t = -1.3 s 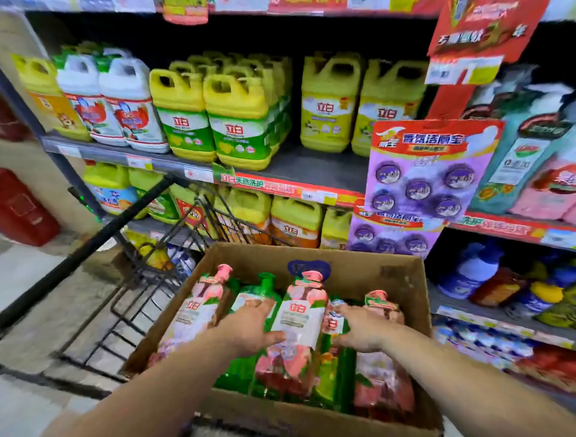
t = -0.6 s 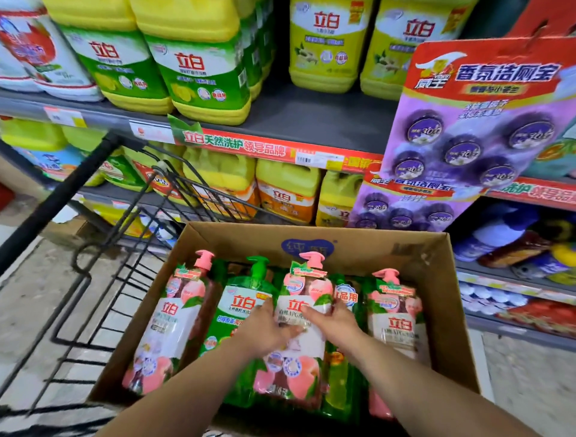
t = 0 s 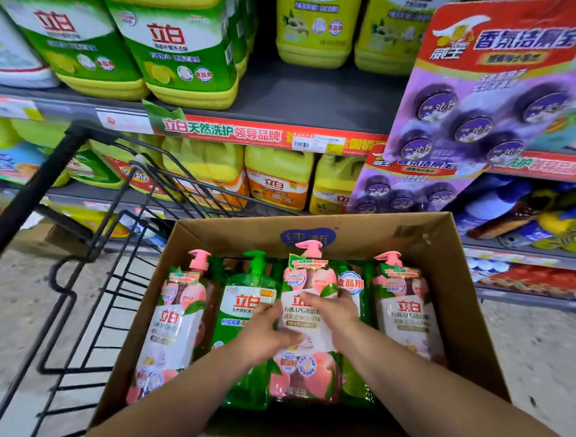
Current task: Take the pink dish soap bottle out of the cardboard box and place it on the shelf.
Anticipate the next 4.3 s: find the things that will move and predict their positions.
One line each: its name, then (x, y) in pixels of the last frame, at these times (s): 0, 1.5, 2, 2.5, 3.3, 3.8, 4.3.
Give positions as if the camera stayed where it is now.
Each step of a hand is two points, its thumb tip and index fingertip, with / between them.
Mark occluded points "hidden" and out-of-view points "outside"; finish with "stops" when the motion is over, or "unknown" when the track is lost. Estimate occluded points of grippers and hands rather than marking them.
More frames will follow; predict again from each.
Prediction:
pink peach dish soap pump bottle: (305, 326) (357, 323) outside hidden outside outside outside
left hand: (303, 335)/(296, 304) (365, 308)/(355, 270) outside unknown
right hand: (295, 294)/(322, 293) (371, 278)/(381, 266) outside unknown

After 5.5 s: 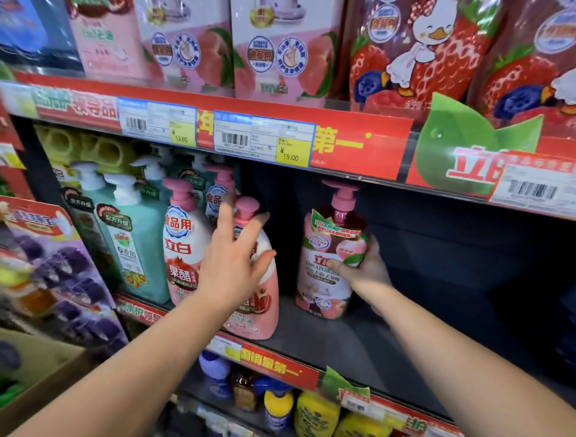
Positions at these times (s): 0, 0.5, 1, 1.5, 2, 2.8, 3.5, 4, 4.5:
left hand: (271, 252)/(266, 217) (270, 251)/(263, 234) (268, 257)/(257, 218) (215, 340)/(188, 288) outside unknown
right hand: (326, 262)/(353, 233) (327, 258)/(352, 232) (331, 261)/(362, 236) (279, 317)/(281, 256) outside unknown

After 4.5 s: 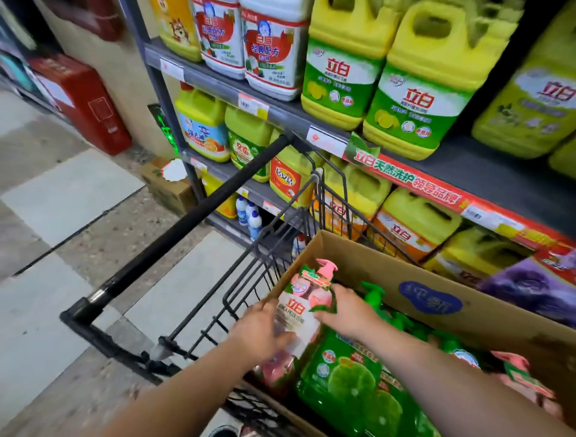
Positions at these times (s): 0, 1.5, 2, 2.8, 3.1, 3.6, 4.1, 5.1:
pink peach dish soap pump bottle: (295, 323) (297, 312) (345, 323) outside hidden hidden hidden outside
left hand: (294, 332)/(278, 297) (299, 322)/(283, 290) (350, 341)/(334, 304) outside unknown
right hand: (311, 314)/(328, 289) (304, 283)/(323, 253) (373, 277)/(394, 266) outside unknown

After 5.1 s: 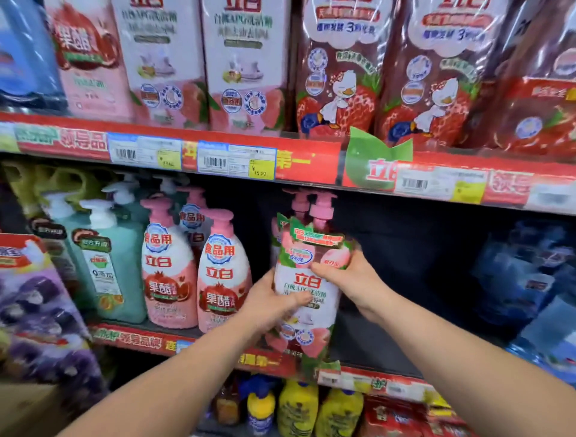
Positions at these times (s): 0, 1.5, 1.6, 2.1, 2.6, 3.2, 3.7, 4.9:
pink peach dish soap pump bottle: (306, 293) (283, 285) (284, 284) (280, 288) stops
left hand: (311, 298)/(300, 276) (233, 278)/(233, 253) (234, 273)/(232, 249) (205, 327)/(183, 288) unknown
right hand: (308, 270)/(327, 247) (278, 296)/(302, 261) (277, 297)/(299, 262) (256, 313)/(256, 253) unknown

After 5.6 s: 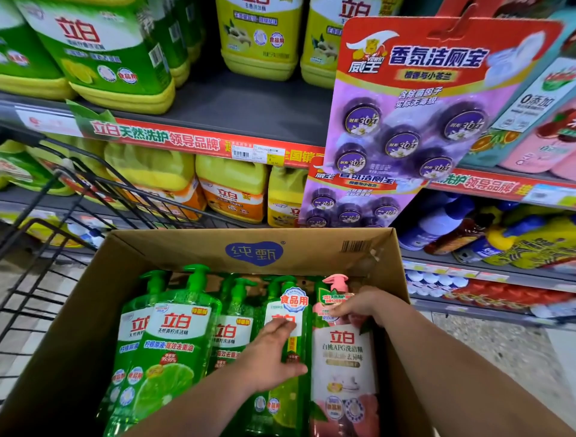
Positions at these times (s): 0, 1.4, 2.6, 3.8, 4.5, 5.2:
pink peach dish soap pump bottle: (343, 360) (356, 319) outside outside outside outside
left hand: (307, 363)/(294, 313) (351, 352)/(333, 289) outside outside outside outside
right hand: (327, 317)/(342, 311) (374, 263)/(401, 237) unknown

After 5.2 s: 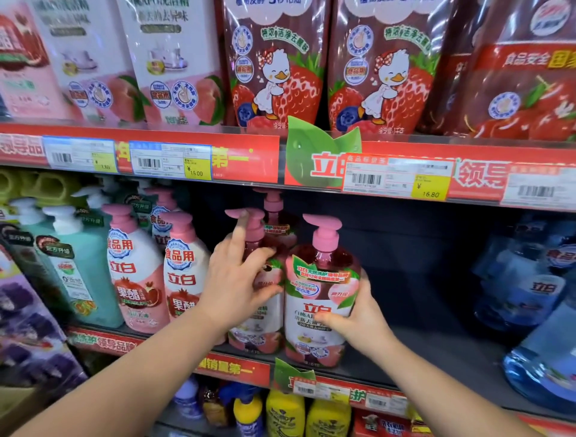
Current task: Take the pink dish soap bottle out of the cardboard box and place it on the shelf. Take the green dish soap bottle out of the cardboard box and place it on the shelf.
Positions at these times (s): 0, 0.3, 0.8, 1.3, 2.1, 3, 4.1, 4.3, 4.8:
pink peach dish soap pump bottle: (319, 300) (319, 299) (317, 320) hidden hidden hidden hidden hidden hidden
left hand: (276, 297)/(269, 254) (274, 293)/(263, 258) (211, 346)/(193, 289) unknown
right hand: (313, 318)/(342, 269) (313, 319)/(340, 268) (261, 326)/(269, 266) outside outside outside outside outside outside

